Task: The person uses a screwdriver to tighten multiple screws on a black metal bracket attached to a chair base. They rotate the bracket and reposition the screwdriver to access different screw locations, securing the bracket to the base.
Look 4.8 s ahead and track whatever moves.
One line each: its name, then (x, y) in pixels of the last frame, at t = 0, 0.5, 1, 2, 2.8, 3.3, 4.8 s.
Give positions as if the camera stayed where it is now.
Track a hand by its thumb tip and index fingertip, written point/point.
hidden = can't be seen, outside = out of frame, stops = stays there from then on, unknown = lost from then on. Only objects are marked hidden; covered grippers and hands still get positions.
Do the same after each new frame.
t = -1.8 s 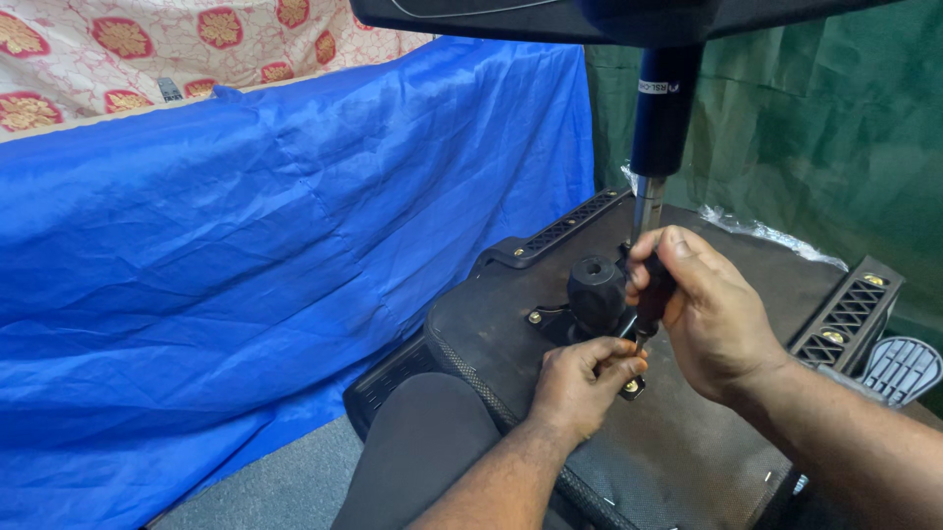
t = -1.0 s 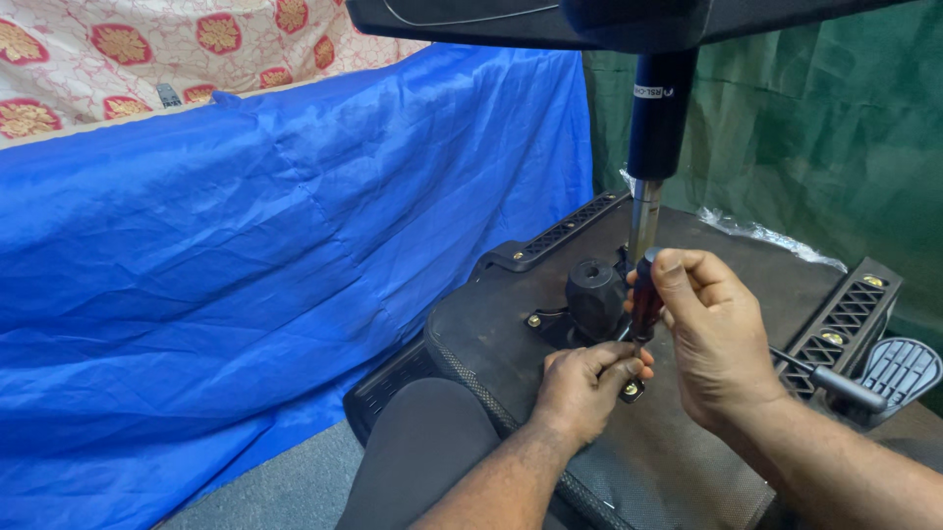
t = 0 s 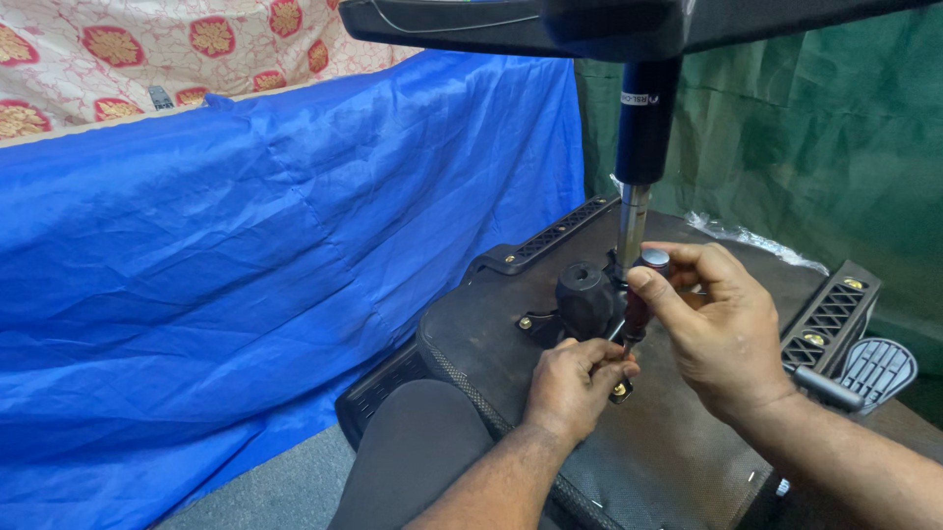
left hand: (631, 366)/(624, 355) (635, 371)/(616, 366) (637, 375)/(616, 371) (636, 388)/(618, 372) (641, 389)/(617, 382) (642, 390)/(620, 380) (612, 371)/(625, 363)
right hand: (641, 274)/(640, 257) (637, 279)/(631, 257) (634, 277)/(620, 249) (658, 264)/(644, 256) (641, 262)/(631, 251) (672, 230)/(633, 260) (668, 204)/(641, 247)

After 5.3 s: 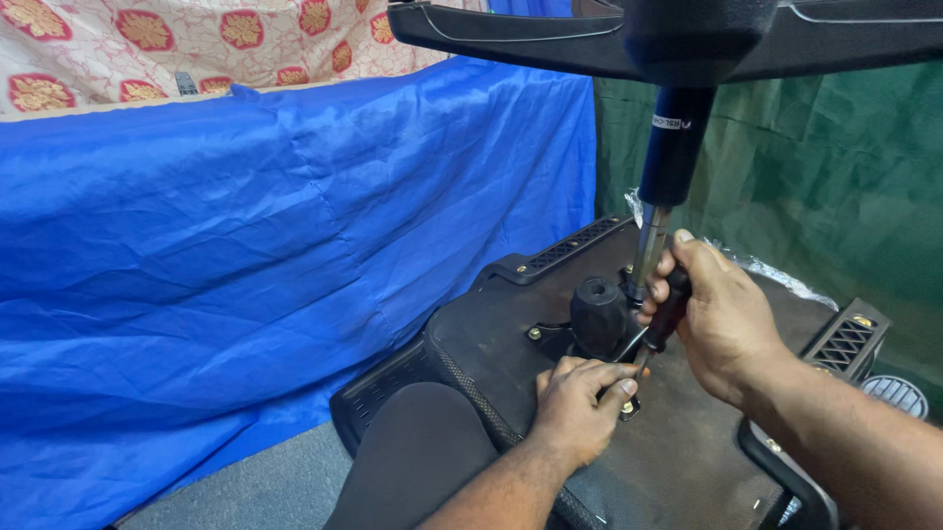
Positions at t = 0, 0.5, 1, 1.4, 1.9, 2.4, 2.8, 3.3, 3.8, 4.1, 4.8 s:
screwdriver with dark red handle: (663, 324) (644, 322) stops
right hand: (685, 232)/(664, 268) (660, 241)/(632, 276) (671, 238)/(647, 268) (672, 252)/(641, 270) (685, 238)/(647, 263) (661, 233)/(646, 273) (673, 251)/(640, 276) (664, 245)/(642, 274) (666, 237)/(642, 260) (667, 252)/(647, 266) (673, 249)/(643, 265)

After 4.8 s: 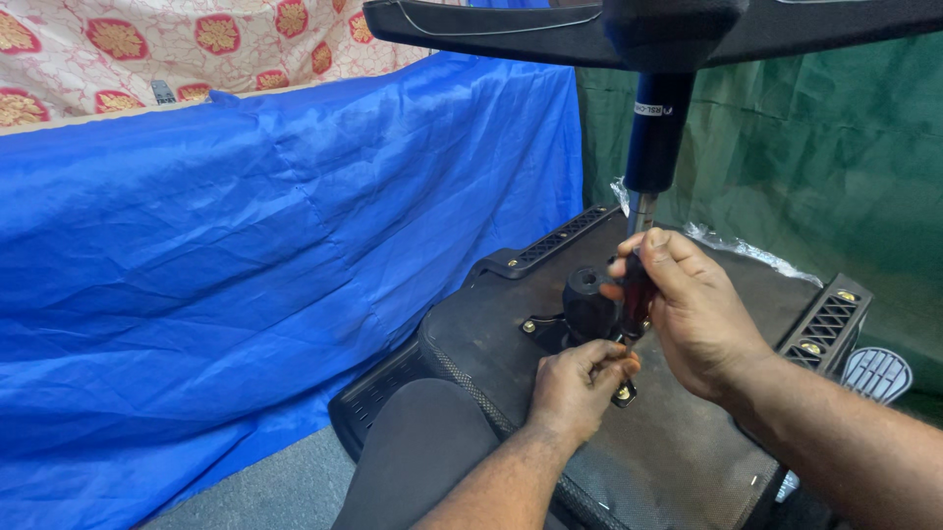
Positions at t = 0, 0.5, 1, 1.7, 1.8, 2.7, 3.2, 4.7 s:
right hand: (656, 237)/(628, 255) (664, 235)/(634, 257) (660, 242)/(628, 259) (676, 231)/(647, 250) (672, 229)/(645, 250) (656, 242)/(630, 254) (662, 236)/(639, 257) (672, 241)/(626, 262)

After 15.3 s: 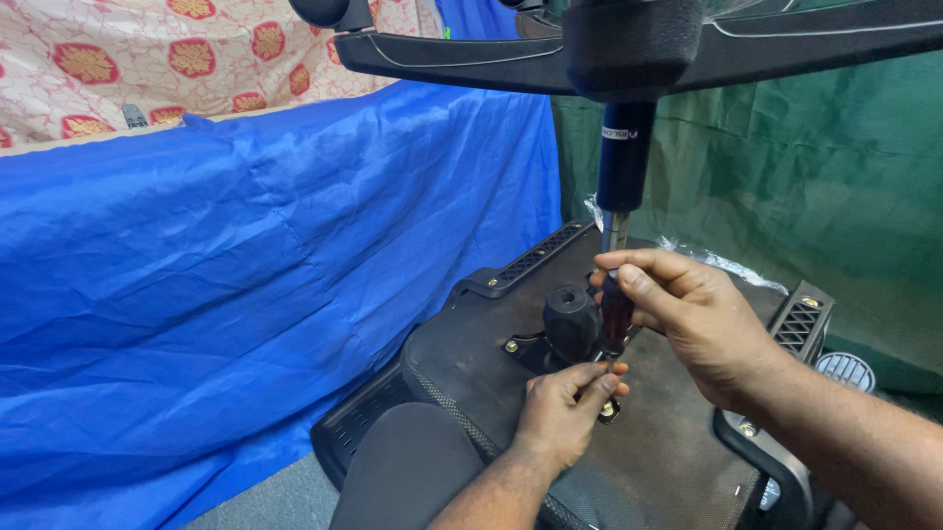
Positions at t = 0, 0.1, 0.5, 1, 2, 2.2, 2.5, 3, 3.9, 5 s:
right hand: (628, 275)/(603, 267) (630, 274)/(601, 266) (626, 276)/(604, 261) (624, 278)/(609, 260) (615, 285)/(600, 261) (615, 282)/(606, 263) (613, 285)/(599, 263) (614, 286)/(609, 265) (606, 289)/(596, 267) (610, 281)/(595, 269)

